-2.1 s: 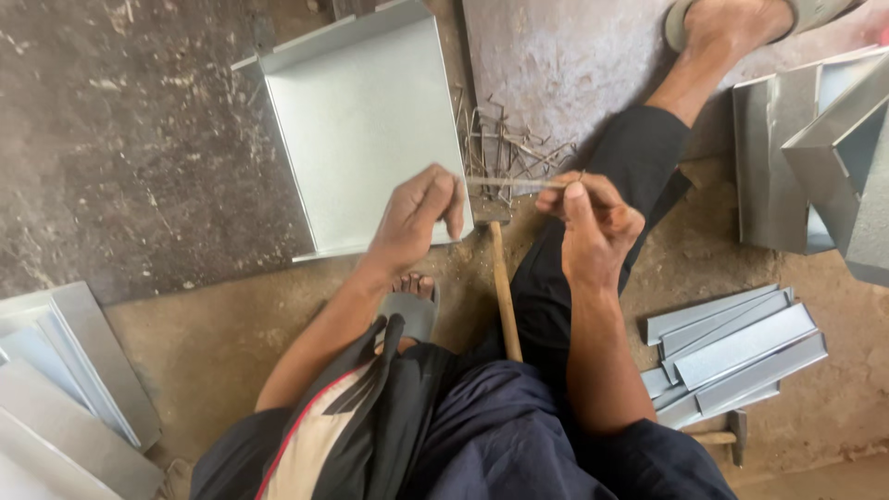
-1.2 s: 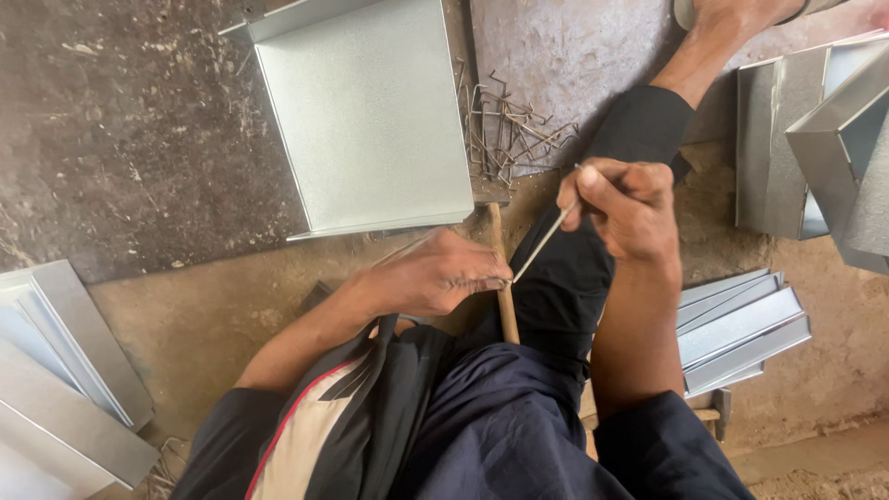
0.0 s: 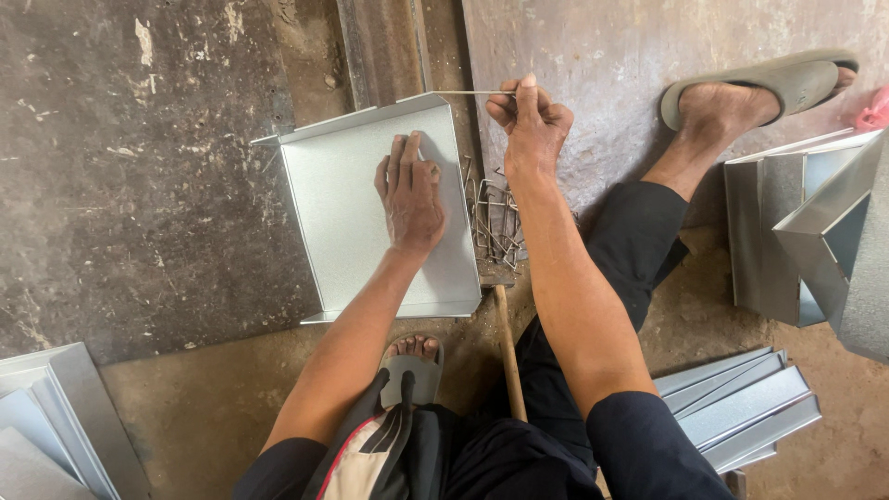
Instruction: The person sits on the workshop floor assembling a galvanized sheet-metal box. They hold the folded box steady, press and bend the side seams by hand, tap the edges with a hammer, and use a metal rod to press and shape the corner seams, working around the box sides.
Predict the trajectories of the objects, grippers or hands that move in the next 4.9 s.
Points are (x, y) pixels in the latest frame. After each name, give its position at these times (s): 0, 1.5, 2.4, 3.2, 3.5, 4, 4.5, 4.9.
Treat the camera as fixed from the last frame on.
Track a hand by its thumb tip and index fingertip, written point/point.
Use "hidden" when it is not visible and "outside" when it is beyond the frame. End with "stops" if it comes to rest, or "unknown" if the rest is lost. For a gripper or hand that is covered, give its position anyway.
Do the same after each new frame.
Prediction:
thin bent metal rod: (475, 93) (499, 332) (528, 319) (527, 314) (529, 317) hidden hidden hidden
folded galvanized metal strip: (742, 407) (742, 407) (742, 407) (742, 407) (742, 407) (742, 407) (764, 382) (806, 416)
left hand: (433, 167)/(434, 166) (495, 323)/(498, 314) (510, 337)/(514, 317) (507, 321)/(512, 310) (504, 316)/(511, 306) (538, 328)/(543, 317) (560, 321)/(562, 308) (567, 323)/(571, 297)
right hand: (530, 51)/(503, 70) (505, 343)/(504, 326) (542, 317)/(540, 312) (541, 310)/(539, 306) (538, 317)/(541, 311) (712, 337)/(738, 333) (719, 396)/(731, 407) (798, 434)/(794, 425)

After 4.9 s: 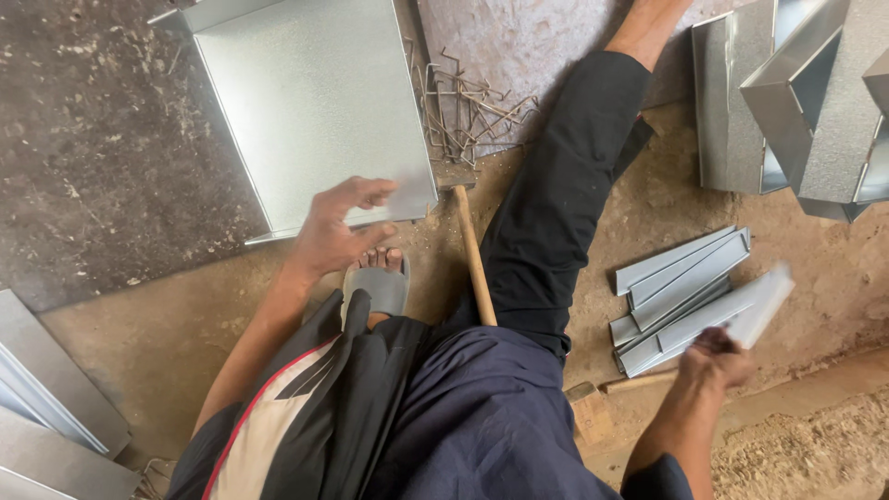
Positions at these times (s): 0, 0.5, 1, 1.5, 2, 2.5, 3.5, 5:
galvanized sheet-metal box: (313, 114) (313, 114) (313, 114) (313, 114) (313, 114) (300, 99) (310, 101) (306, 95)
folded galvanized metal strip: (753, 314) (300, 87) (250, 15) outside (418, 3) (381, 75) (387, 88) (381, 82)
left hand: (397, 229)/(395, 188) (438, 119)/(425, 159) (315, 29)/outside outside outside outside (388, 23)/outside (358, 1)/outside
right hand: (743, 338)/(740, 327) (498, 226)/(494, 246) (430, 227)/(451, 105) (432, 128)/(470, 68) (418, 132)/(454, 76) (403, 180)/(432, 126) (399, 186)/(428, 135) (379, 125)/(371, 118)

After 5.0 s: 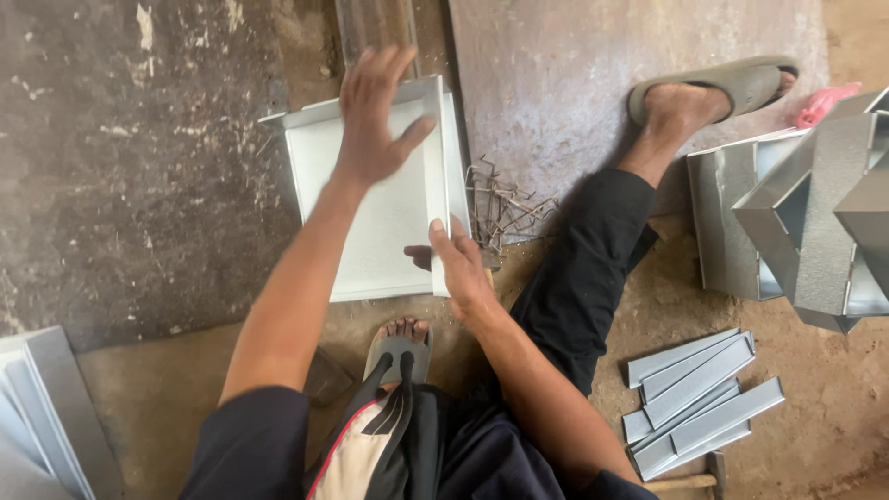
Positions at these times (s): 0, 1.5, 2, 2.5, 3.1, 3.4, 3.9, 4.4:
galvanized sheet-metal box: (375, 192) (403, 204) (397, 205) (389, 195) (389, 198) (389, 199) (417, 198) (417, 208)
folded galvanized metal strip: (453, 187) (468, 196) (465, 197) (457, 194) (455, 200) (456, 199) (480, 197) (480, 207)
wooden-handled hammer: (512, 364) (512, 364) (512, 364) (512, 364) (512, 364) (512, 364) (525, 325) (558, 224)
left hand: (440, 116)/(416, 51) (484, 240)/(446, 188) (485, 239)/(443, 182) (460, 242)/(460, 247) (466, 258)/(451, 261) (466, 253)/(450, 254) (470, 242)/(502, 229) (483, 153)/(460, 120)
right hand: (438, 223)/(426, 214) (480, 284)/(484, 279) (478, 275)/(490, 260) (473, 276)/(477, 267) (462, 284)/(469, 261) (464, 285)/(469, 261) (506, 306)/(523, 274) (551, 247)/(567, 206)

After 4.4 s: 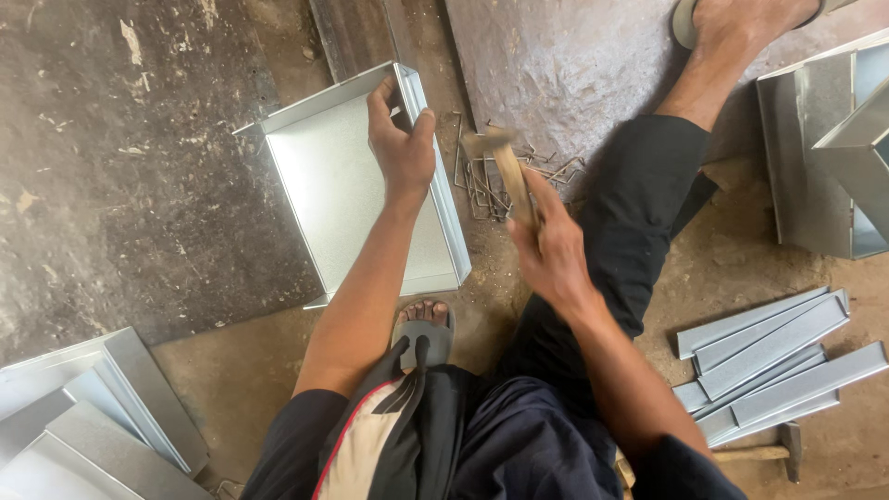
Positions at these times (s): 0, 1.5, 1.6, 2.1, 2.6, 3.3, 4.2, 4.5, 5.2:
galvanized sheet-metal box: (364, 187) (368, 196) (370, 196) (371, 198) (376, 196) (377, 196) (383, 194) stops
folded galvanized metal strip: (439, 178) (445, 185) (447, 186) (449, 186) (459, 182) (459, 177) (457, 171) (459, 170) (464, 169)
wooden-handled hammer: (518, 194) (502, 82) (514, 148) (529, 276) (548, 363) (548, 363) hidden hidden hidden
dark iron block with handle: hidden hidden hidden hidden hidden hidden (358, 368) (362, 366) (426, 253)
left hand: (428, 112)/(398, 74) (434, 122)/(402, 80) (438, 125)/(405, 84) (439, 123)/(400, 89) (451, 110)/(422, 85) (482, 234)/(458, 196) (353, 371)/(339, 353) (348, 364)/(340, 344) (459, 247)/(445, 178)
right hand: (519, 220)/(532, 168) (508, 104)/(497, 59) (508, 148)/(512, 110) (513, 275)/(511, 234) (490, 275)/(515, 231) (465, 279)/(476, 234) (464, 273)/(477, 226) (467, 271)/(479, 225) (479, 279)/(489, 234)

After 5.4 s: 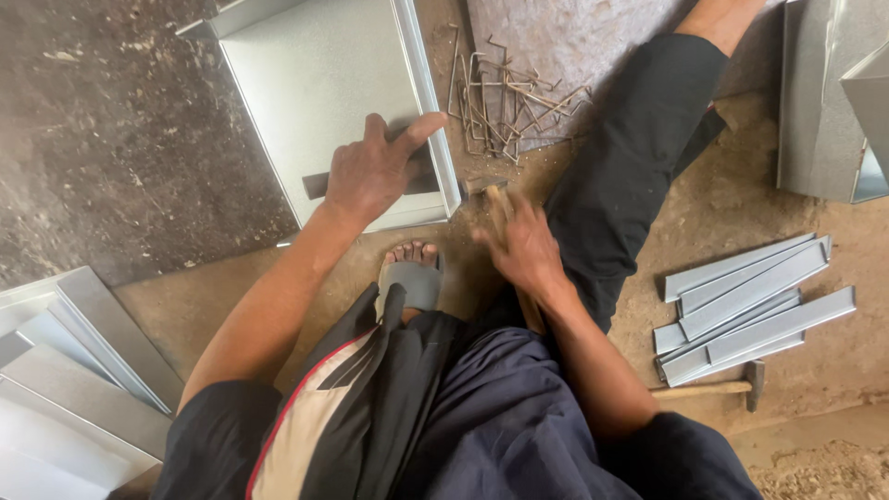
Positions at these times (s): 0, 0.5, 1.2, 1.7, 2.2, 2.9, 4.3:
galvanized sheet-metal box: (338, 108) (337, 113) (354, 122) (356, 133) (359, 134) (362, 133) (375, 143)
folded galvanized metal strip: (426, 89) (430, 93) (440, 101) (442, 122) (443, 124) (442, 116) (456, 123)
wooden-handled hammer: (514, 250) (561, 196) (548, 170) outside outside (536, 111) (532, 258)
dark iron block with handle: (378, 172) (379, 178) (398, 195) (376, 140) (350, 56) (349, 60) (314, 322)
left hand: (426, 165)/(434, 107) (423, 164)/(435, 110) (439, 181)/(445, 133) (423, 178)/(409, 93) (412, 52)/(392, 43) (427, 51)/(387, 69) (353, 154)/(400, 118)
right hand: (472, 234)/(499, 198) (550, 220)/(535, 248) (517, 189)/(525, 213) (403, 71)/(421, 47) (424, 82)/(440, 75) (556, 109)/(536, 142) (530, 210)/(547, 182)

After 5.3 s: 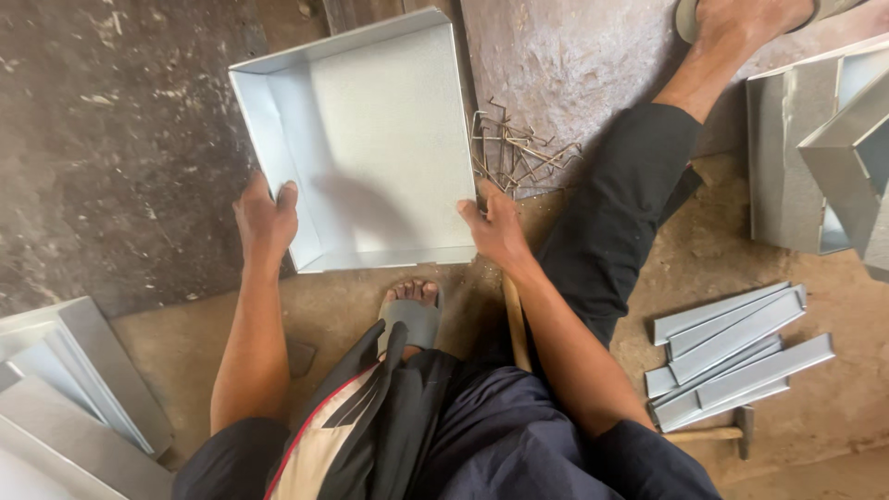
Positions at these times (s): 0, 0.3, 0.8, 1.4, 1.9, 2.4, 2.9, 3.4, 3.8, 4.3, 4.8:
thin bent metal rod: hidden hidden (530, 138) (506, 202) (535, 258) (573, 251) (511, 237) (507, 239) stops
folded galvanized metal strip: (269, 167) (268, 157) (284, 179) stops
left hand: (295, 170)/(278, 171) (284, 176)/(266, 161) (252, 217)/(240, 201) (490, 229)/(488, 201) (488, 272)/(487, 273) (448, 259)/(439, 268) (430, 140)/(421, 145) (435, 137)/(426, 143) stops
right hand: (452, 196)/(454, 183) (453, 185)/(456, 182) (535, 135)/(535, 129) (521, 193)/(520, 193) (584, 244)/(561, 252) (621, 253)/(596, 263) (548, 228)/(528, 234) (542, 227)/(522, 234) (544, 227)/(524, 234) (543, 225)/(525, 234) (531, 228)/(512, 234)

